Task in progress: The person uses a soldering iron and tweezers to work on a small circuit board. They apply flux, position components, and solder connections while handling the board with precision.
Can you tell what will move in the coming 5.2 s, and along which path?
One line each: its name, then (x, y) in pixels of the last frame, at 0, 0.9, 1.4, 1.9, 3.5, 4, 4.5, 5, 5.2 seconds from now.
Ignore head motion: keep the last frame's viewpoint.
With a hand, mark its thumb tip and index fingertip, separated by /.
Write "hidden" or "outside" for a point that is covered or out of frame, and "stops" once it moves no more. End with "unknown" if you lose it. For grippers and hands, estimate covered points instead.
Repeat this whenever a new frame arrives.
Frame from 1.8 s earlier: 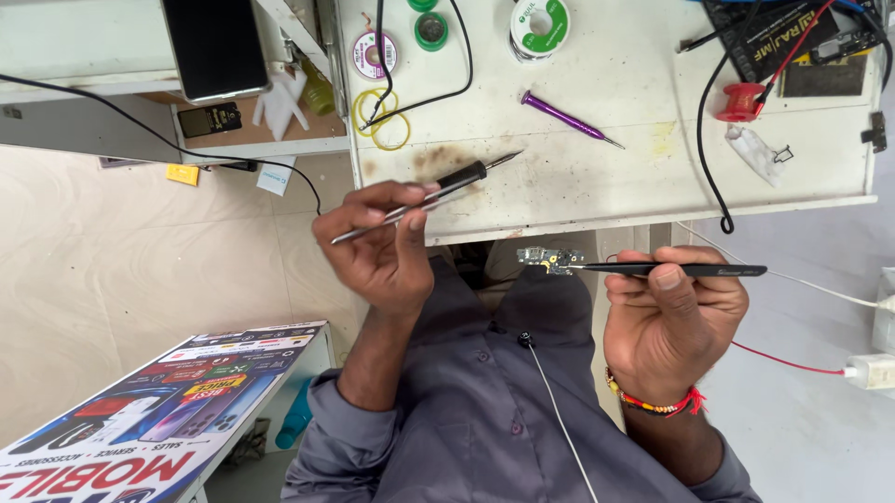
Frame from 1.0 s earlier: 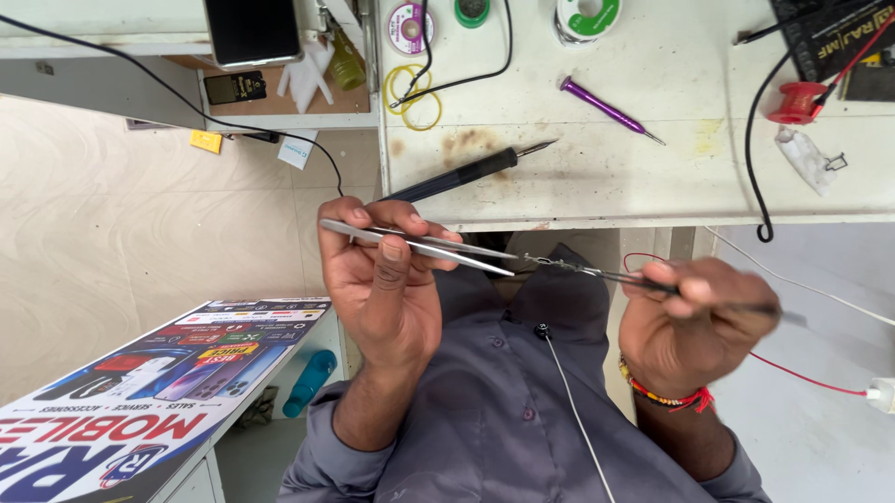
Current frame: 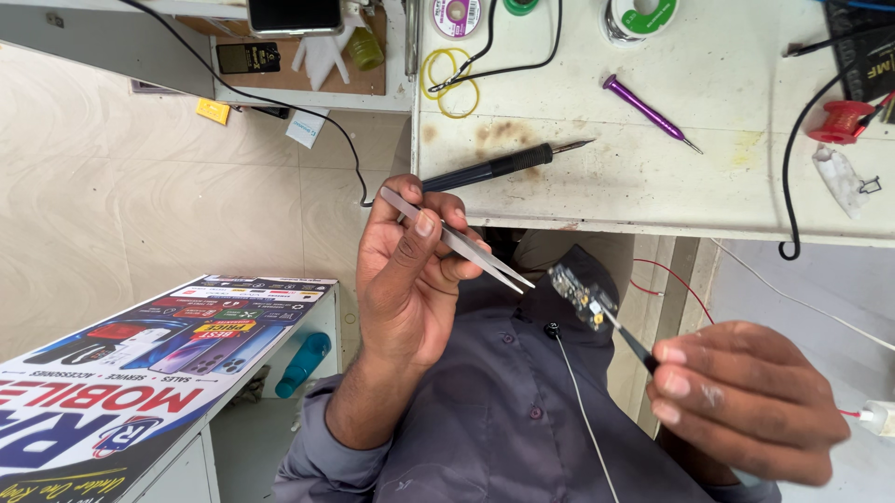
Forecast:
small circuit board: (582, 296) (706, 191) (696, 187) (673, 178) (678, 173) (682, 185) (679, 211) (657, 225) (644, 232)
black tweezers: (643, 355) (800, 263) (800, 256) (770, 238) (779, 236) (782, 253) (778, 285) (753, 296) (743, 300)
silver tweezers: (456, 239) (632, 169) (612, 189) stops
soldering iron: (485, 169) (485, 169) (481, 179) (442, 197) hidden hidden hidden hidden hidden
left hand: (426, 218)/(417, 197) (617, 195)/(611, 189) (440, 205)/(407, 174) (410, 212)/(392, 202) unknown
right hand: (666, 381)/(673, 386) (792, 254)/(799, 247) (789, 243)/(796, 236) (752, 226)/(755, 223) (767, 220)/(762, 219) (768, 238)/(768, 232) (762, 268)/(775, 257) (740, 281)/(751, 271) (728, 288)/(740, 278)

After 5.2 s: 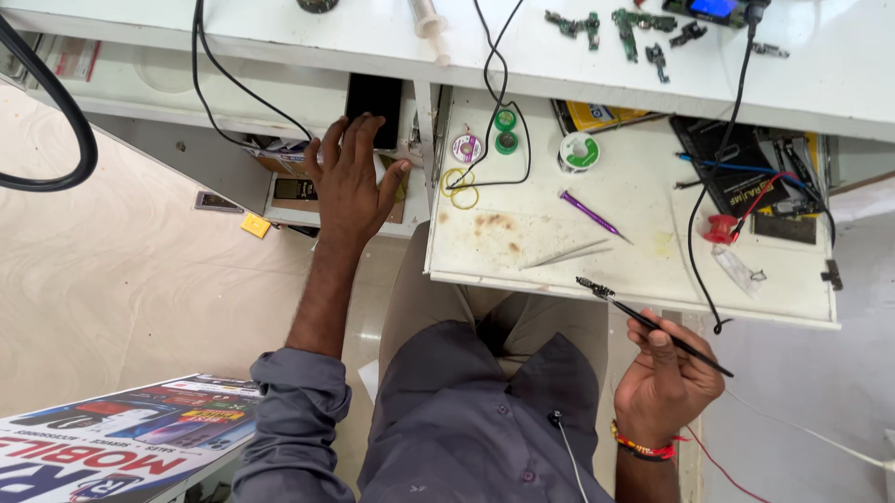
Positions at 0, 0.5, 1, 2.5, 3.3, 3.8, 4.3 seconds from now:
small circuit board: (594, 288) (569, 282) (524, 251) (521, 286) (514, 242) (498, 246) (496, 273)
black tweezers: (671, 338) (646, 328) (594, 291) (607, 297) (551, 311) (549, 327) (603, 311)
left hand: (408, 160)/(375, 121) (423, 285)/(404, 265) (444, 324)/(432, 296) (393, 314)/(381, 293) (479, 289)/(477, 281) (496, 263)/(497, 262) (487, 293)/(483, 288)
right hand: (659, 329)/(666, 322) (634, 321)/(641, 311) (583, 287)/(591, 276) (603, 299)/(604, 282) (541, 307)/(541, 301) (537, 315)/(538, 320) (576, 310)/(591, 299)

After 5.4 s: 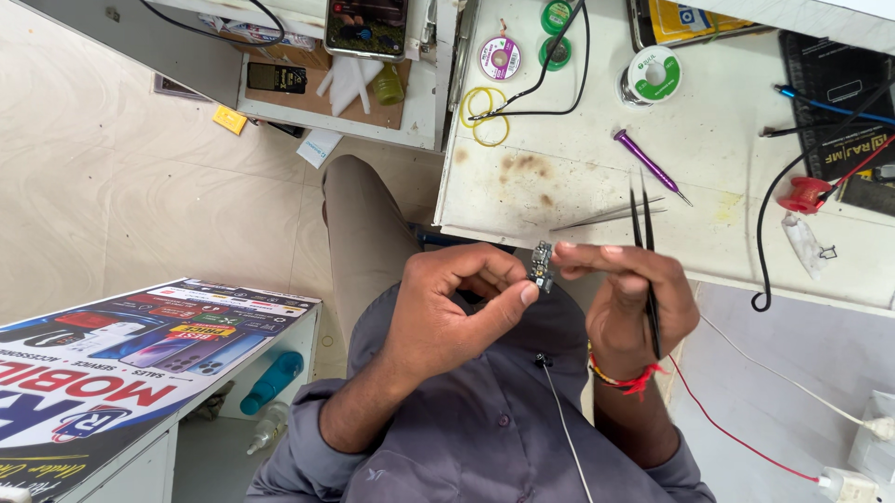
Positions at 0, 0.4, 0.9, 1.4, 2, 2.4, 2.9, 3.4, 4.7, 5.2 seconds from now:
small circuit board: (541, 265) (555, 300) (526, 276) (524, 289) (605, 215) (553, 243) outside hidden outside outside
black tweezers: (647, 268) (633, 244) (644, 277) (614, 263) (689, 231) (655, 178) outside hidden outside outside
left hand: (528, 293)/(520, 290) (532, 320)/(525, 319) (497, 265)/(492, 268) (496, 282)/(486, 284) (403, 87)/(377, 60) outside outside outside outside outside
right hand: (629, 279)/(614, 250) (583, 279)/(595, 255) (563, 279)/(599, 272) (556, 284)/(581, 275) (613, 227)/(655, 239) (564, 230)/(598, 226) outside unknown

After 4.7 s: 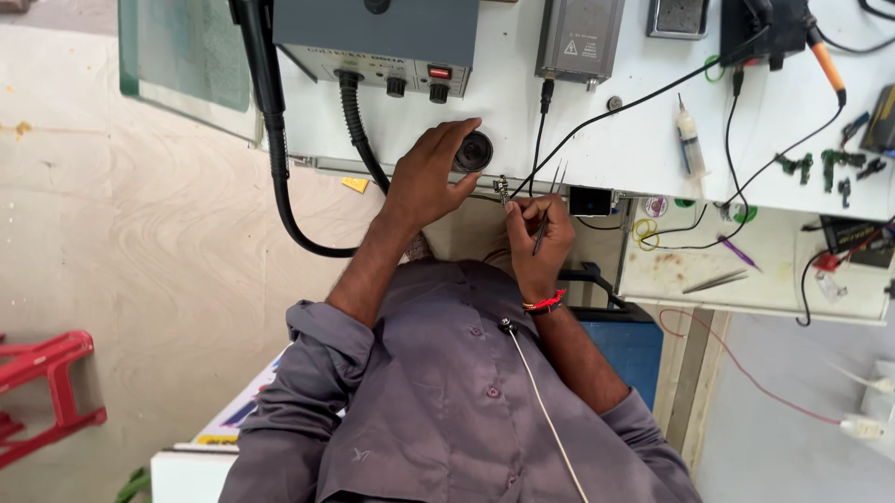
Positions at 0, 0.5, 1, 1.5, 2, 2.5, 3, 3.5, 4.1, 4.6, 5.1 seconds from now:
small circuit board: (502, 189) (473, 185) (467, 183) (467, 183) (467, 182) (466, 182) (466, 179) (463, 180) (463, 179) (469, 207) (495, 240)
black tweezers: (548, 210) (504, 218) (496, 208) (499, 212) (497, 211) (500, 214) (492, 219) (490, 216) (498, 195) (510, 235) (541, 275)
left hand: (477, 178)/(475, 122) (468, 178)/(473, 120) (462, 178)/(477, 127) (463, 175)/(475, 127) (461, 173)/(474, 131) (457, 171)/(471, 127) (457, 167)/(471, 124) (452, 162)/(469, 120) (449, 161)/(469, 121) (455, 167)/(469, 121) (457, 169)/(471, 125)
right hand: (511, 204)/(528, 218) (479, 197)/(492, 216) (470, 191)/(483, 208) (471, 192)/(487, 211) (472, 190)/(486, 209) (474, 196)/(486, 211) (471, 209)/(477, 215) (464, 209)/(472, 213) (450, 190)/(475, 194) (478, 221)/(489, 230) (504, 264)/(519, 272)

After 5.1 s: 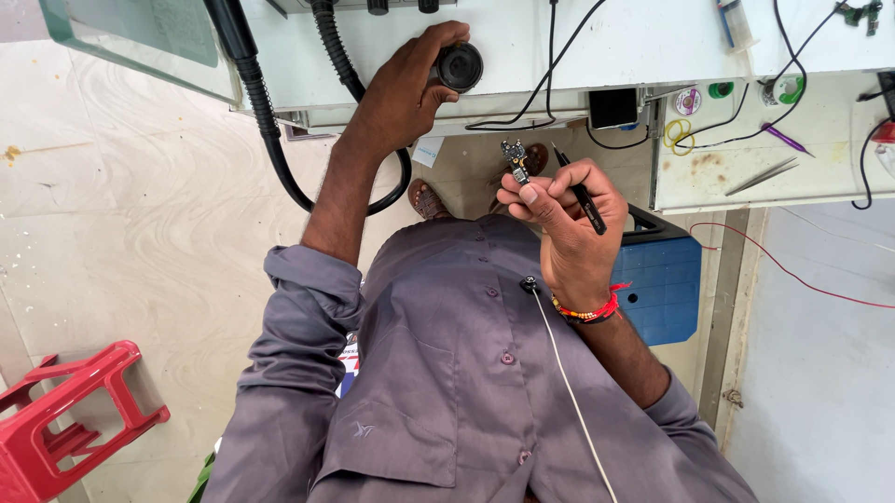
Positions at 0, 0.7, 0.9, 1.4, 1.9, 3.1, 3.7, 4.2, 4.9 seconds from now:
small circuit board: (516, 161) (480, 124) (467, 112) (468, 102) (465, 97) (468, 103) stops
black tweezers: (579, 190) (530, 153) (506, 141) (508, 131) (496, 123) (521, 180) (513, 205) (506, 219) (518, 237)
left hand: (455, 92)/(462, 28) (457, 89)/(460, 26) (453, 87)/(458, 27) (448, 86)/(460, 29) (454, 86)/(456, 22) (456, 98)/(462, 20) (438, 97)/(430, 41) (418, 125)/(431, 151) outside
right hand: (531, 186)/(551, 193) (491, 143)/(503, 150) (476, 129)/(486, 140) (473, 118)/(484, 127) (468, 110)/(480, 116) (492, 175)/(509, 183) (481, 215)/(499, 217) (480, 235)/(490, 225) (511, 232)/(502, 224)

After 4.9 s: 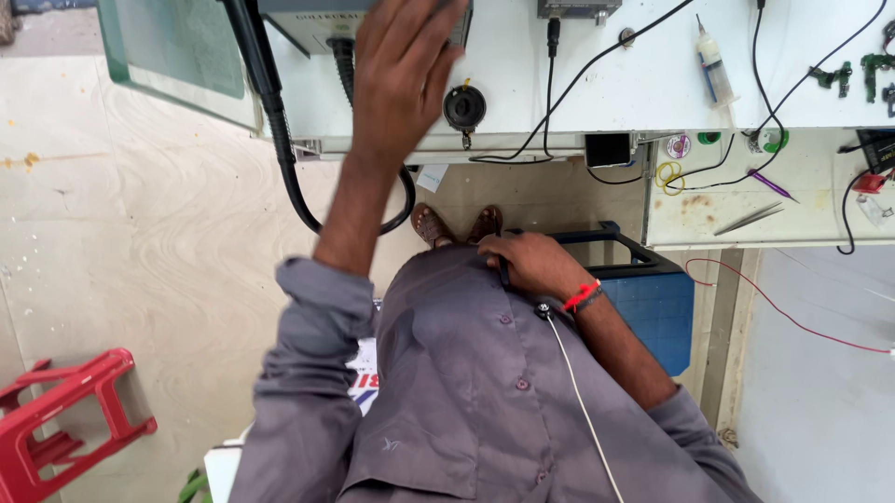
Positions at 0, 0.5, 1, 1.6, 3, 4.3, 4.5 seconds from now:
black tweezers: (503, 265) (527, 247) (625, 230) (799, 199) (499, 237) (438, 215) (438, 217)
flux syringe: (715, 70) (715, 70) (715, 70) (715, 70) (671, 130) (541, 109) (541, 111)
left hand: (454, 48)/(457, 6) (444, 17)/(459, 14) (426, 22)/(450, 22) (429, 26)/outside (483, 258)/(491, 231) (435, 244)/(430, 217) (436, 243)/(431, 218)
right hand: (497, 260)/(488, 253) (524, 255)/(516, 251) (528, 260)/(534, 260) (775, 178)/(758, 195) (637, 186)/(657, 147) (611, 67)/(551, 112) (599, 73)/(542, 118)

